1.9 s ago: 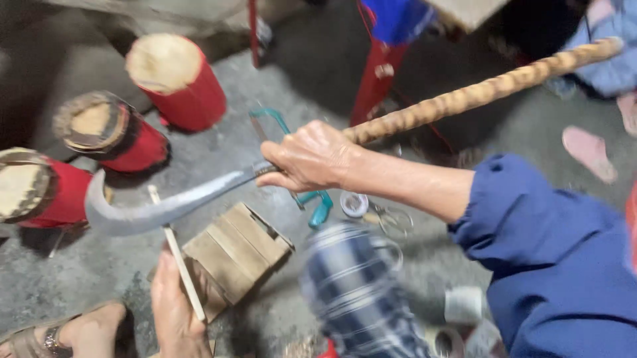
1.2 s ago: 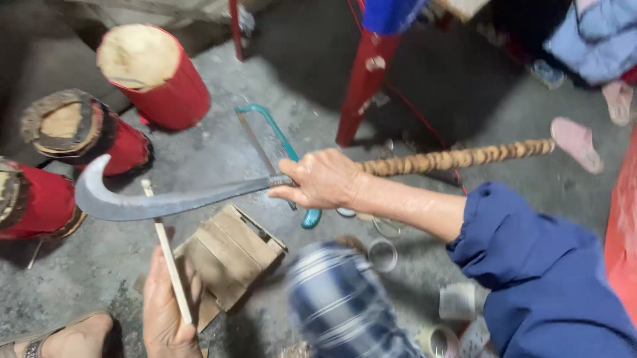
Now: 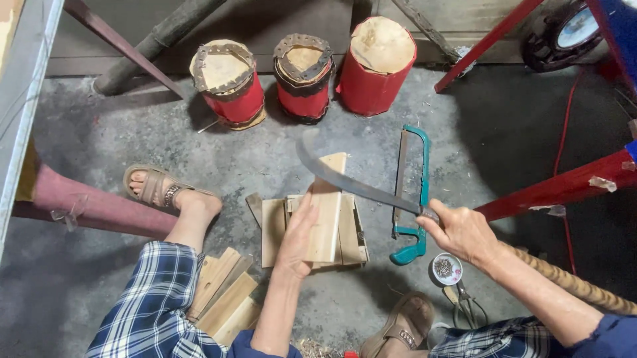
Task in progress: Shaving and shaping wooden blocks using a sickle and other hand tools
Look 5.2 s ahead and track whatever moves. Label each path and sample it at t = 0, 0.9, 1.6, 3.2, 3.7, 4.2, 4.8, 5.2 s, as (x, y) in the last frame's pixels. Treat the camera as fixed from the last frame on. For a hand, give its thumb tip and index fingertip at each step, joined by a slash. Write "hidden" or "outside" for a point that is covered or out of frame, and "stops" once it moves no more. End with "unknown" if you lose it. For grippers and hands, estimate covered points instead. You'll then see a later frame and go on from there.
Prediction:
long-handled curved sickle: (425, 212) (423, 204) (426, 200) hidden hidden (430, 196) (419, 221) (417, 227)
flat pale wooden slat: (324, 209) (325, 215) (328, 220) (367, 213) (357, 213) (347, 214) (337, 223) (337, 223)
left hand: (307, 208)/(300, 195) (309, 214)/(310, 201) (316, 215)/(319, 202) (350, 212)/(354, 197) unknown
right hand: (418, 222)/(433, 221) (419, 212)/(437, 213) (419, 206)/(437, 211) (428, 152)/(431, 146) unknown

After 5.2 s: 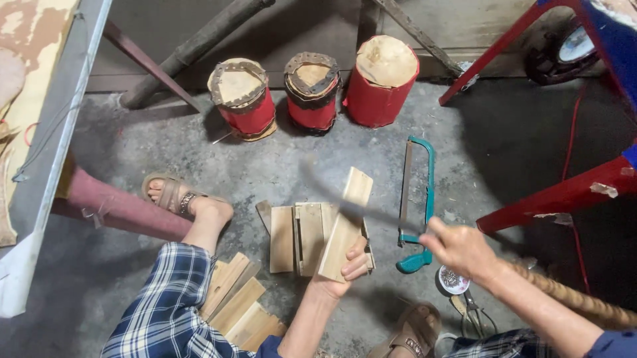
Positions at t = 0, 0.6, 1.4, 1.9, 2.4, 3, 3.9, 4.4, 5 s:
long-handled curved sickle: (424, 232) (431, 213) (444, 206) (425, 229) (446, 201) (447, 200) (409, 249) (407, 234) (432, 212)
flat pale wooden slat: (345, 225) (344, 234) (344, 227) (340, 226) (339, 221) (331, 222) (317, 230) (324, 235) (330, 236)
left hand: (347, 232)/(348, 249) (348, 239)/(352, 248) (338, 225)/(352, 219) (334, 228)/(339, 215) (335, 225)/(331, 215) (306, 217)/(318, 212) (278, 201)/(279, 187) (337, 232)/(346, 248) (325, 225)/(338, 238)
right hand: (422, 239)/(438, 240) (426, 222)/(444, 216) (438, 210)/(453, 217) (424, 236)/(437, 230) (439, 203)/(453, 214) (441, 199)/(453, 214) (406, 256)/(418, 249) (410, 246)/(423, 238) (427, 217)/(443, 219)

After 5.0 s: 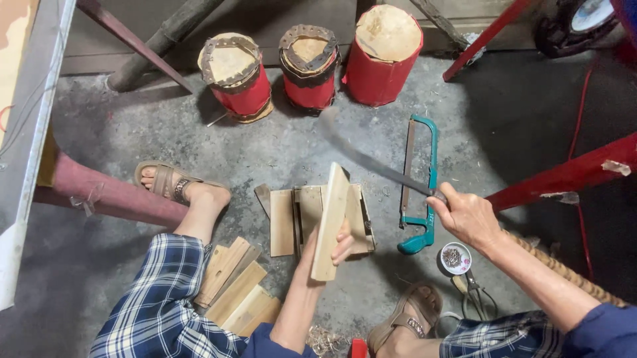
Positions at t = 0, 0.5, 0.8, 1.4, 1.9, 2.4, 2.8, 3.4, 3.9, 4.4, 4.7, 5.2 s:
long-handled curved sickle: (436, 195) (413, 228) (408, 231) (414, 212) (410, 228) (420, 212) (417, 215) (427, 202) (416, 225) (411, 236) (417, 215) (438, 191)
flat pale wooden slat: (330, 222) (319, 214) (318, 214) (318, 207) (300, 201) (319, 208) (316, 211) (326, 215) (317, 204) (315, 207) (318, 211) (319, 211)
left hand: (325, 210)/(339, 224) (326, 217)/(332, 218) (331, 229)/(327, 212) (317, 209)/(319, 200) (299, 208)/(300, 200) (304, 211)/(297, 203) (306, 218)/(300, 212) (317, 217)/(313, 199) (310, 212)/(321, 213) (307, 220)/(314, 227) (311, 221)/(314, 232) (316, 215)/(316, 223)
right hand: (430, 200)/(447, 201) (411, 235)/(425, 228) (402, 239)/(419, 230) (410, 221)/(429, 215) (406, 233)/(423, 230) (415, 225)/(430, 220) (414, 224)/(427, 219) (422, 209)/(438, 207) (411, 231)/(425, 227) (408, 241)/(422, 234) (411, 225)/(427, 220) (432, 194)/(444, 203)

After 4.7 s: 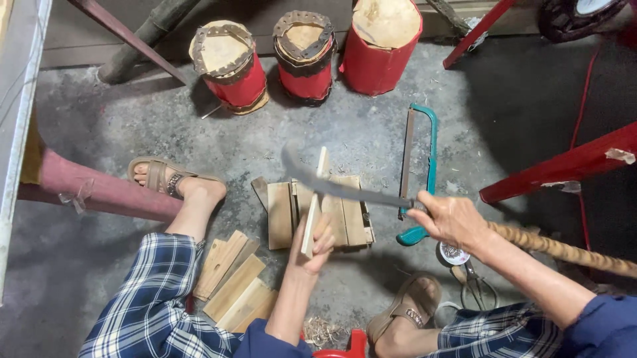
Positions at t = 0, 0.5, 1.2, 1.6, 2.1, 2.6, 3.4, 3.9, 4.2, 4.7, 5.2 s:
long-handled curved sickle: (415, 205) (437, 180) (418, 213) (418, 209) (425, 193) (418, 204) (423, 198) (433, 189) (422, 204) (422, 197) (431, 193)
flat pale wooden slat: (315, 203) (315, 203) (318, 205) (323, 208) (328, 213) (326, 212) (323, 211) (325, 214) (326, 212) (327, 213) (322, 217)
left hand: (308, 213)/(310, 224) (311, 207)/(312, 215) (314, 209)/(333, 214) (318, 212)/(339, 216) (324, 212)/(338, 224) (323, 214)/(338, 223) (318, 207)/(328, 232) (318, 207)/(331, 221) (327, 218)/(330, 234) (323, 210)/(332, 230) (318, 206)/(327, 227)
right hand: (409, 215)/(426, 210) (431, 184)/(444, 192) (414, 222)/(427, 213) (414, 218)/(427, 208) (416, 207)/(431, 198) (413, 213)/(431, 205) (418, 209)/(434, 200) (425, 198)/(444, 195) (416, 215)/(433, 206) (417, 208)/(434, 201) (423, 201)/(440, 198)

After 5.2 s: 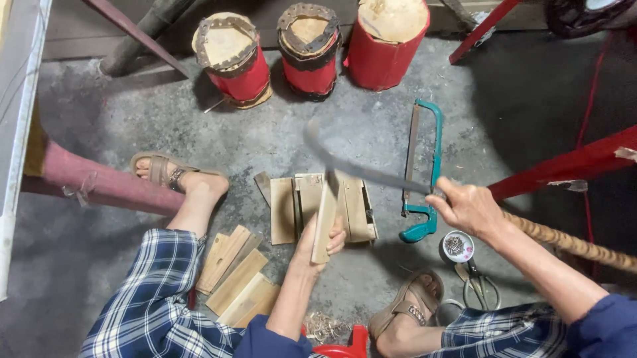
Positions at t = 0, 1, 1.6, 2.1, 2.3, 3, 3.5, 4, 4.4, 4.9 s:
long-handled curved sickle: (435, 192) (422, 194) (417, 213) (438, 177) (434, 180) (436, 176) (430, 184) (416, 208) (420, 198) (411, 219)
flat pale wooden slat: (325, 215) (329, 211) (325, 207) (315, 186) (305, 175) (313, 187) (306, 183) (314, 190) (318, 198) (309, 190)
left hand: (321, 204)/(330, 225) (325, 210)/(337, 216) (323, 216)/(335, 218) (315, 192)/(310, 184) (300, 186)/(294, 179) (300, 181)/(304, 179) (295, 184)/(285, 171) (316, 197)/(321, 189) (314, 192)/(304, 176) (302, 189)/(309, 175)
right hand: (427, 200)/(444, 197) (418, 208)/(436, 201) (414, 220)/(431, 212) (429, 179)/(447, 189) (424, 181)/(442, 192) (428, 179)/(445, 189) (424, 188)/(439, 194) (412, 215)/(427, 208) (417, 205)/(433, 197) (408, 228)/(424, 216)

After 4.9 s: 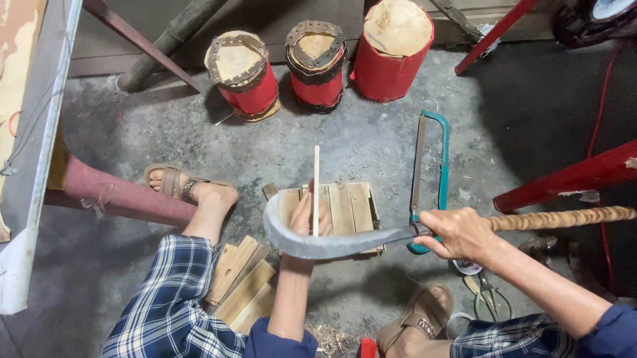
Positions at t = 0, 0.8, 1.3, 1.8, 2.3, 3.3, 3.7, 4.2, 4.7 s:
long-handled curved sickle: (419, 229) (420, 211) (428, 201) (418, 207) (418, 216) (446, 178) (425, 226) (423, 228) (421, 232)
flat pale wooden slat: (317, 199) (323, 208) (325, 215) (321, 213) (322, 209) (327, 214) (318, 203) (311, 201) (310, 200)
left hand: (310, 198)/(316, 184) (349, 227)/(332, 238) (266, 187)/(268, 198) (225, 185)/(221, 191) (204, 163)/(196, 165) (319, 209)/(338, 221) (305, 193)/(317, 205) (312, 206)/(301, 180) (302, 192)/(294, 182)
right hand: (416, 237)/(432, 226) (418, 221)/(434, 213) (419, 214)/(435, 207) (412, 217)/(428, 205) (411, 223)/(428, 214) (436, 185)/(458, 187) (421, 233)/(431, 223) (423, 237)/(424, 226) (420, 238)/(424, 229)

